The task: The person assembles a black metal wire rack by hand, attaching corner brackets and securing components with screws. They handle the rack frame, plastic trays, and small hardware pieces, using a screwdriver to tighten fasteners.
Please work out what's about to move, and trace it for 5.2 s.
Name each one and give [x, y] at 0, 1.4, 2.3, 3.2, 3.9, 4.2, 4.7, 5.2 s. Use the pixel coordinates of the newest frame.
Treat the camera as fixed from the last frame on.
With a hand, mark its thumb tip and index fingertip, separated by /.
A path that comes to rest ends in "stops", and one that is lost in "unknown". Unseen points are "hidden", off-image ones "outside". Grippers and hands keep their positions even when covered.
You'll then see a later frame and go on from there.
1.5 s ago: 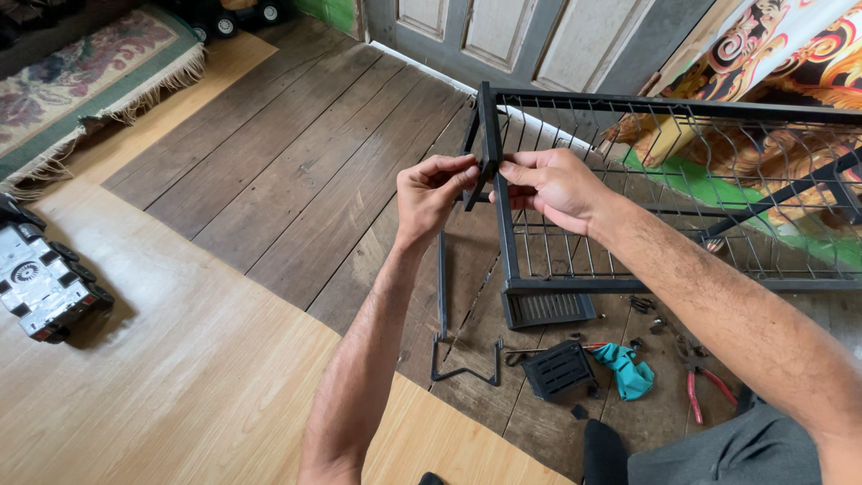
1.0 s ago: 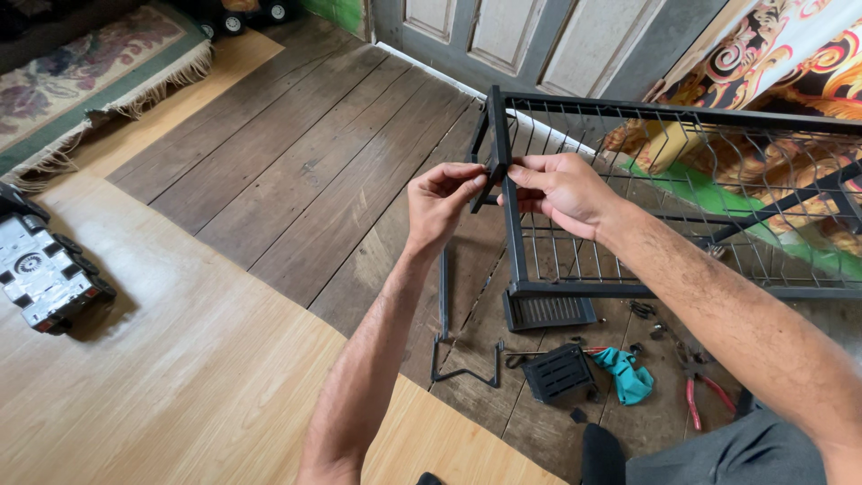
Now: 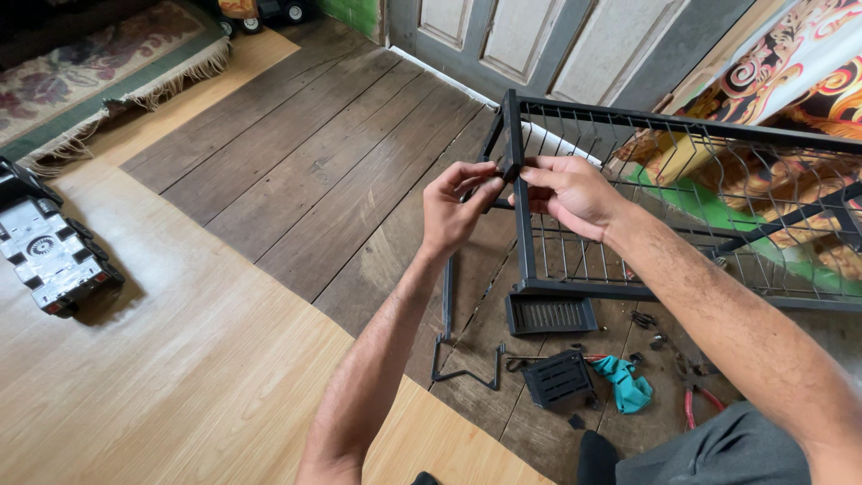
left hand: [495, 183]/[492, 168] [493, 171]/[493, 161] [487, 165]/[494, 169] [482, 163]/[492, 168] [499, 171]/[495, 167] [496, 171]/[500, 156] [477, 123]/[509, 152] [491, 102]/[516, 135]
right hand: [528, 170]/[510, 172] [531, 172]/[513, 170] [520, 171]/[503, 169] [517, 173]/[500, 168] [524, 173]/[507, 172] [527, 174]/[510, 173] [535, 181]/[524, 174] [527, 190]/[524, 183]

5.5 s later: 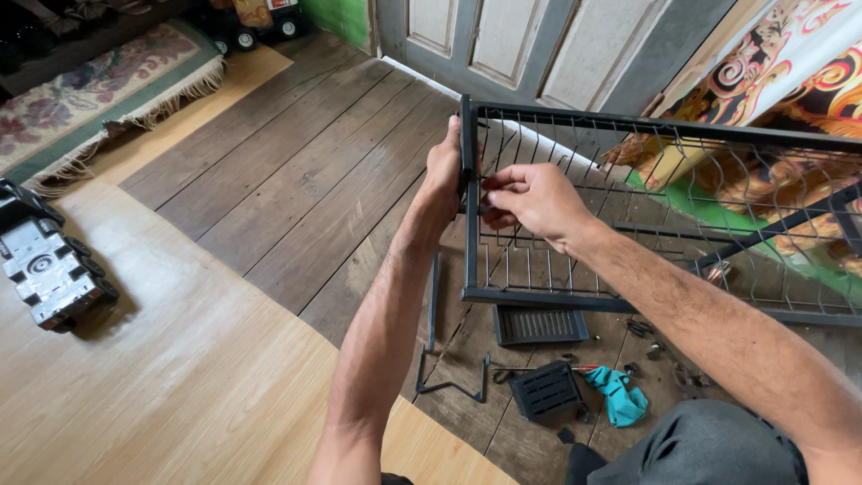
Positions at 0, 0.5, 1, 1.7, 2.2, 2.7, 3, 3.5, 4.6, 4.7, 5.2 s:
right hand: [490, 193]/[483, 190] [476, 195]/[472, 184] [477, 195]/[474, 184] [481, 181]/[478, 197] [483, 193]/[479, 196] [480, 181]/[488, 208] [480, 183]/[483, 208] [484, 196]/[479, 189] [495, 190]/[485, 198] [495, 195]/[483, 199] [502, 201]/[487, 191]

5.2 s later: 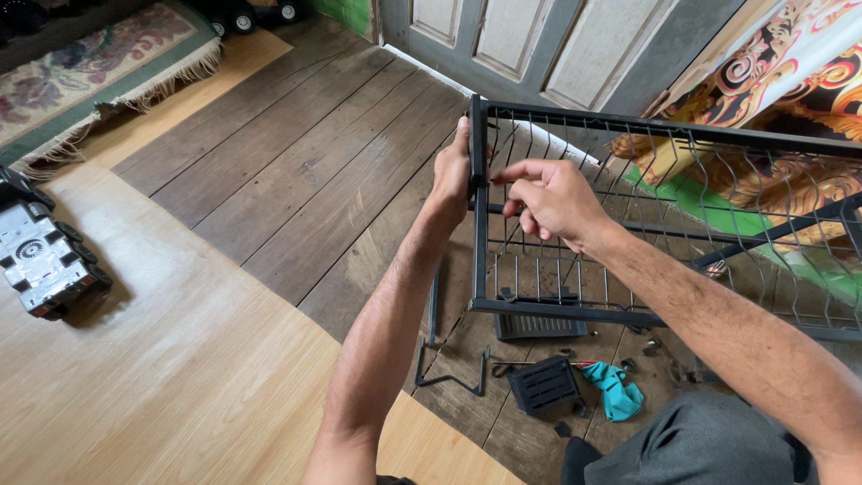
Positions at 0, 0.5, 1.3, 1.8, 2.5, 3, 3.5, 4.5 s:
left hand: [460, 119]/[486, 154] [460, 120]/[484, 153] [461, 119]/[484, 150] [462, 119]/[484, 150] [452, 133]/[467, 149] [493, 221]/[454, 180] [484, 212]/[462, 191] [490, 209]/[466, 199]
right hand: [513, 193]/[497, 183] [506, 197]/[491, 200] [491, 183]/[488, 178] [492, 186]/[494, 178] [495, 173]/[492, 195] [488, 190]/[484, 178] [484, 183]/[487, 186] [486, 188]/[495, 184]

